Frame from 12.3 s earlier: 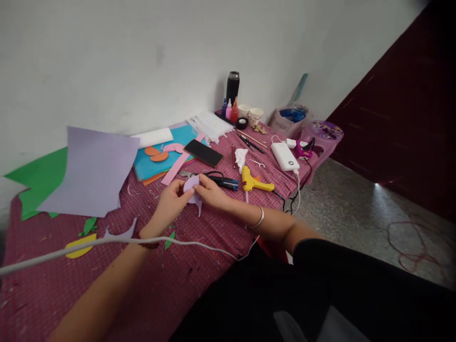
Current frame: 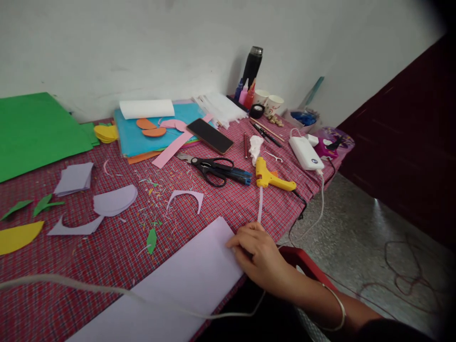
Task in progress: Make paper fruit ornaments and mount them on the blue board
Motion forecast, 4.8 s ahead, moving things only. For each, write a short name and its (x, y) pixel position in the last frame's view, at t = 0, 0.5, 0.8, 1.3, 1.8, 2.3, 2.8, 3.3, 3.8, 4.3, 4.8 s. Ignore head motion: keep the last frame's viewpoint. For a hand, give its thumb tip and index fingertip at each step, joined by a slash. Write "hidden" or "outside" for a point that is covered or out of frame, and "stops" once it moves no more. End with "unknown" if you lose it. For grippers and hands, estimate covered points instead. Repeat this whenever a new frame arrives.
large lavender paper sheet: (164, 299) (151, 307) (146, 323) (169, 311) (170, 311) (168, 315) (166, 316) (156, 315) (150, 320) (145, 316) (135, 330)
right hand: (235, 246)/(228, 251) (236, 241)/(226, 246) (236, 240)/(227, 244) (233, 243)/(229, 241) (234, 243)/(229, 243) (234, 242)/(229, 242) (233, 243)/(228, 242) (232, 239)/(224, 242) (223, 251)/(221, 246) (198, 279)/(193, 254) (186, 304)/(194, 261)

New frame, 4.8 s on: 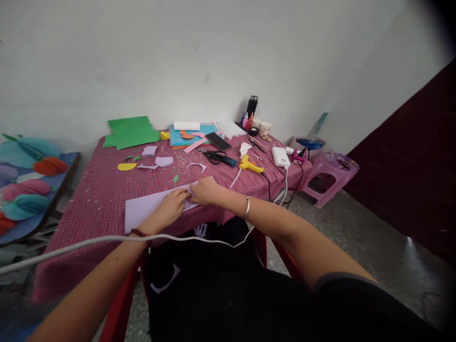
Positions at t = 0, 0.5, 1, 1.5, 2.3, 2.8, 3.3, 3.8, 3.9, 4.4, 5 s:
large lavender paper sheet: (165, 204) (172, 202) (161, 205) (164, 204) (170, 200) (165, 201) (166, 200) (178, 193) (176, 196) (171, 205) (169, 203)
blue and black utility knife: (226, 160) (226, 160) (226, 160) (226, 160) (226, 160) (226, 160) (226, 160) (226, 160) (226, 160) (226, 158) (250, 159)
left hand: (184, 201)/(191, 196) (177, 200)/(174, 186) (135, 212)/(122, 200) (137, 210)/(125, 199) (210, 176)/(199, 165) (137, 202)/(120, 194) (135, 203)/(125, 196) (171, 196)/(170, 187) (182, 192)/(182, 186) (196, 195)/(193, 183) (186, 187)/(178, 181)
right hand: (188, 199)/(195, 190) (178, 195)/(175, 186) (196, 191)/(200, 177) (200, 188)/(202, 177) (202, 188)/(202, 177) (200, 186)/(201, 176) (200, 186)/(201, 177) (201, 186)/(201, 177) (200, 187)/(201, 178) (227, 161)/(226, 154) (255, 165)/(250, 161)

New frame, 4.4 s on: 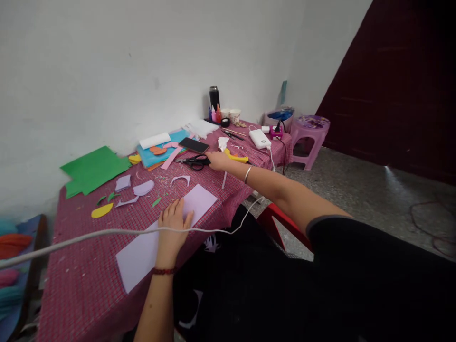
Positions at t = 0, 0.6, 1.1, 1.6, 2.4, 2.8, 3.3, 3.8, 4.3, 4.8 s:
blue and black utility knife: (207, 161) (231, 153) (230, 178) (228, 184) (228, 183) (228, 186) (229, 187) (229, 189) (230, 188) (233, 186)
left hand: (190, 212)/(183, 200) (177, 207)/(166, 204) (181, 209)/(171, 201) (190, 211)/(180, 196) (190, 211)/(181, 198) (190, 211)/(182, 198) (189, 211)/(181, 198) (189, 211)/(180, 197) (190, 212)/(182, 198) (189, 215)/(187, 204)
right hand: (210, 163)/(206, 156) (238, 158)/(232, 155) (238, 185)/(230, 180) (238, 190)/(228, 181) (238, 190)/(229, 183) (237, 192)/(228, 184) (239, 193)/(229, 185) stops

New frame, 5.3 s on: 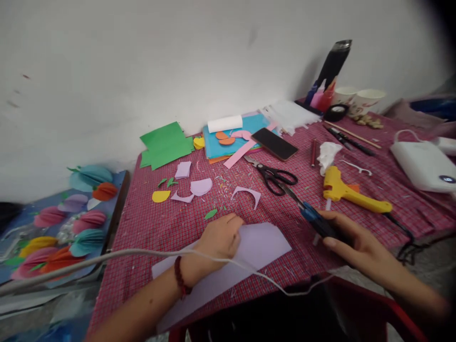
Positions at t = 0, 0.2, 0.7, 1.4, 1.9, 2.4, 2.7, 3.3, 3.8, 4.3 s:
large lavender paper sheet: (221, 266) (208, 261) (215, 252) (211, 256) (210, 258) (210, 258) (204, 260) (202, 262) (203, 258) (204, 256)
blue and black utility knife: (315, 219) (306, 228) (294, 225) (295, 229) (294, 230) (296, 230) (298, 232) stops
left hand: (235, 230)/(241, 235) (227, 237)/(232, 241) (236, 241)/(244, 220) (236, 242)/(245, 232) (237, 245)/(244, 233) (238, 241)/(244, 232) (238, 241)/(243, 231) (236, 237)/(238, 223) (221, 228)/(234, 220) (223, 226)/(231, 220)
right hand: (321, 237)/(313, 218) (309, 244)/(301, 222) (302, 236)/(296, 215) (301, 238)/(298, 220) (301, 239)/(298, 220) (302, 240)/(299, 222) (307, 242)/(301, 224) stops

